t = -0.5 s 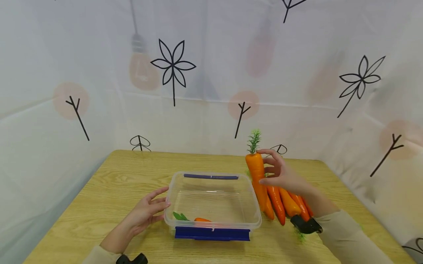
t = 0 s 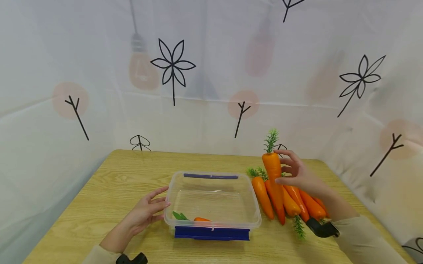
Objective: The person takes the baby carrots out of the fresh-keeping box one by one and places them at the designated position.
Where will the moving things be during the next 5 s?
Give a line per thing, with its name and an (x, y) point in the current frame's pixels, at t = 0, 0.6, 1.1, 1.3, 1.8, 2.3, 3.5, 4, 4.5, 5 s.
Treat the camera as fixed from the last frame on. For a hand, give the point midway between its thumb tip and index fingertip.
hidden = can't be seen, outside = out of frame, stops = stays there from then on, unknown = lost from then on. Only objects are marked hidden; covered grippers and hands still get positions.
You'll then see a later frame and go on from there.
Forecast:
orange carrot with feathery green top: (274, 176) (295, 178) (313, 182) (322, 184) (330, 190) (329, 194) stops
right hand: (281, 166) (300, 168) (318, 172) (326, 174) (332, 181) (331, 188) (330, 184) (323, 173) (304, 169) (282, 169)

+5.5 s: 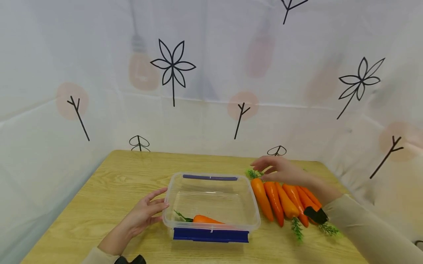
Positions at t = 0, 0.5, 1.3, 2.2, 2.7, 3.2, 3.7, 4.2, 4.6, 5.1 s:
orange carrot with broad green leaves: (208, 221) (208, 221) (208, 221) (206, 220) (213, 215) (214, 194) (226, 180) (247, 174) (266, 174) (288, 176)
right hand: (261, 173) (243, 177) (215, 191) (206, 223) (206, 213) (211, 189) (227, 173) (249, 165) (267, 163) (293, 166)

